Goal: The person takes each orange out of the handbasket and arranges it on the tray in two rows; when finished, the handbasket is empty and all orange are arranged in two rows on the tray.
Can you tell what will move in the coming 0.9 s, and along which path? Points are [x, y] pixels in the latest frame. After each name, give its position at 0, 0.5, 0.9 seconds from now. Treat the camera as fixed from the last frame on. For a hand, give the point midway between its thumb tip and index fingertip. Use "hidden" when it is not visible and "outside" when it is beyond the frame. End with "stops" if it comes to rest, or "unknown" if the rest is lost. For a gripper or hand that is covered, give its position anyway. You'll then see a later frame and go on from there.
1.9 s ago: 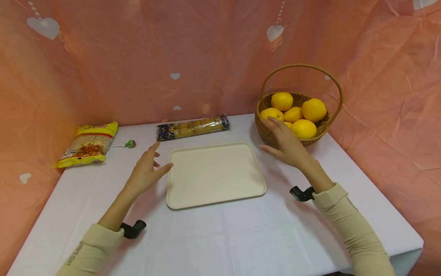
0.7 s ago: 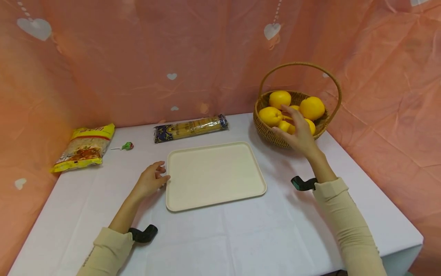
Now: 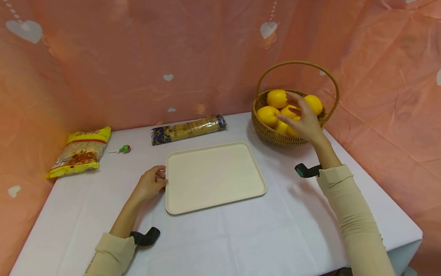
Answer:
right hand: [280, 105] [280, 97] [283, 94]

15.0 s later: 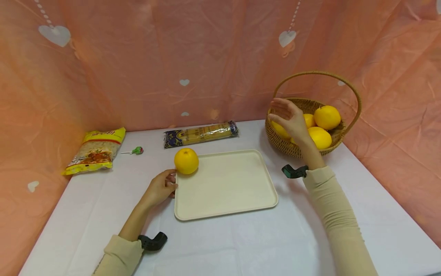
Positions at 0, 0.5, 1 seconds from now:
right hand: [270, 108] [283, 99] [294, 94]

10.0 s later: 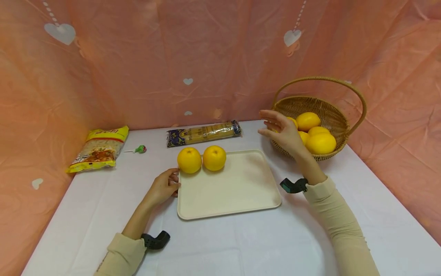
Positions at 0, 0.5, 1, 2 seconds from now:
right hand: [258, 121] [288, 107] [301, 95] [308, 95]

